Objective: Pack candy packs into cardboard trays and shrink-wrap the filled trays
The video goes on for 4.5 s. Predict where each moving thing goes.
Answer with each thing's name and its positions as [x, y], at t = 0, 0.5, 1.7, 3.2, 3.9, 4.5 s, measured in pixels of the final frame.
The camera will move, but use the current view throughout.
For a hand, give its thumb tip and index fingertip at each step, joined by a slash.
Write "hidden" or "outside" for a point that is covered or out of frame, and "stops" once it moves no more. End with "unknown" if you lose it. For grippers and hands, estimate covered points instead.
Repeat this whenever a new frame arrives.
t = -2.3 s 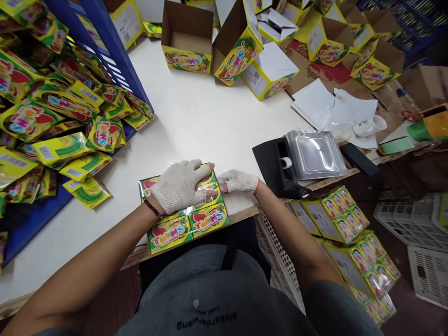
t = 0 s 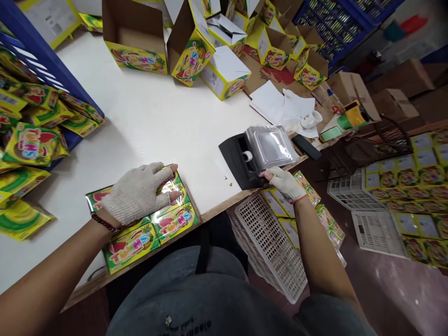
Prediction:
filled candy tray with clear cover: [143, 218] [144, 220] [149, 221] [148, 177] [152, 160] [155, 163]
left hand: [179, 189]/[176, 170] [179, 189]/[177, 169] [173, 187]/[177, 174] [158, 213]/[161, 218] [171, 191]/[172, 193] [167, 197]/[168, 200]
right hand: [265, 174]/[263, 180] [275, 191]/[284, 200] [184, 196]/[191, 191] [239, 184]/[233, 180] [274, 187]/[277, 194] [218, 200]/[225, 207]

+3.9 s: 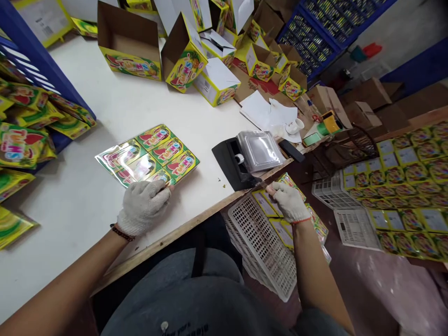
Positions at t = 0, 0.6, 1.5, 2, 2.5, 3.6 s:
filled candy tray with clear cover: [148, 161] [151, 164] [153, 164] [157, 162] [159, 159] [155, 148]
left hand: [167, 192]/[167, 194] [163, 198]/[164, 201] [172, 188]/[169, 194] [109, 169]/[117, 163] [162, 193]/[162, 195] [166, 185]/[169, 187]
right hand: [265, 187]/[268, 194] [214, 199]/[220, 206] [186, 187]/[189, 191] [147, 211]/[137, 187] [190, 191]/[177, 186] [250, 191]/[253, 196]

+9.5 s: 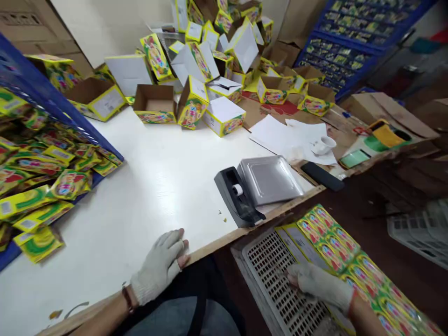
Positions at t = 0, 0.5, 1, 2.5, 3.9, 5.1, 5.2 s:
open cardboard tray: [192, 103] [187, 107] [185, 164] [131, 264] stops
yellow-green candy pack: hidden hidden hidden [151, 262] [154, 276] stops
yellow-green candy pack: [38, 243] [38, 243] [38, 243] [44, 261] [116, 254] [134, 260] [134, 260]
yellow-green candy pack: [43, 216] [43, 216] [43, 216] [43, 216] [68, 228] [94, 230] [89, 229]
left hand: [185, 257]/[188, 248] [150, 210]/[156, 207] [126, 203]/[128, 192] [55, 259]/[52, 258] [75, 237]/[60, 236] [1, 273]/[65, 260] [26, 263]/[71, 259]

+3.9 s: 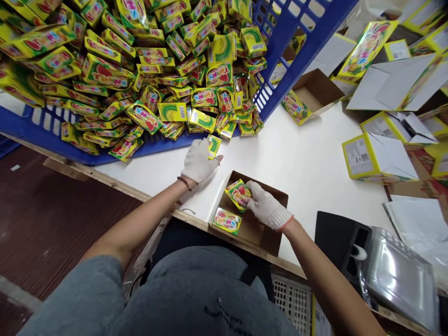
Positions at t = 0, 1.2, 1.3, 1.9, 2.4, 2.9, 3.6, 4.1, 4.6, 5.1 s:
yellow-green candy pack: [239, 194] [232, 205] stops
yellow-green candy pack: [213, 147] [263, 174] [272, 175] [233, 186] [231, 187] [239, 189] stops
yellow-green candy pack: [202, 119] [202, 119] [202, 119] [204, 119] [220, 124] [262, 202] [248, 231] [253, 234] stops
yellow-green candy pack: [172, 112] [172, 112] [172, 112] [172, 112] [172, 112] [172, 112] [198, 119] [257, 210] [254, 216] [258, 217]
yellow-green candy pack: hidden hidden hidden hidden hidden hidden hidden [199, 117] [193, 119] [209, 135]
left hand: [221, 159]/[212, 150] [245, 168]/[249, 183] [249, 171]/[247, 183] [210, 129]/[208, 128] [215, 134]/[212, 132] [237, 174]/[236, 170] [202, 131]/[197, 124] [252, 200]/[260, 196] [201, 126]/[185, 112] [213, 150]/[216, 130]
right hand: [246, 198]/[240, 190] [264, 185]/[258, 175] unknown

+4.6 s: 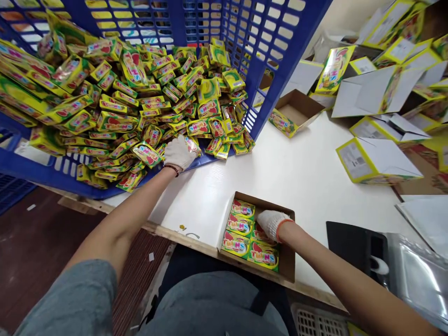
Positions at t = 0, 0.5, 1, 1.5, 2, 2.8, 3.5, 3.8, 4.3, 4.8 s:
open cardboard tray: [258, 236] [258, 236] [258, 236] [258, 236] [258, 224] [255, 234] stops
yellow-green candy pack: [192, 147] [206, 160] [275, 209] [276, 212] [282, 212] [268, 215] [268, 215] [268, 215] hidden hidden
yellow-green candy pack: hidden [214, 168] [214, 168] [214, 168] [214, 168] [221, 172] [246, 237] [232, 241] stops
yellow-green candy pack: hidden hidden hidden [213, 143] [213, 143] [213, 143] [210, 144] [211, 147] [262, 207] [233, 224]
left hand: [200, 151]/[184, 141] [212, 172]/[213, 154] [257, 230]/[255, 226] [271, 229]/[278, 219] [277, 221]/[278, 221] [224, 181]/[225, 177] [211, 145]/[197, 135] [205, 150]/[204, 148] [225, 167]/[221, 167] [209, 159]/[201, 144]
right hand: [263, 239]/[263, 231] [258, 199]/[253, 195] [286, 208]/[279, 207] [287, 210]/[282, 210] [297, 211]/[287, 210] [293, 208]/[289, 201] [256, 234]/[255, 241] [242, 238]/[243, 246] [259, 212]/[252, 209] [238, 214]/[237, 219]

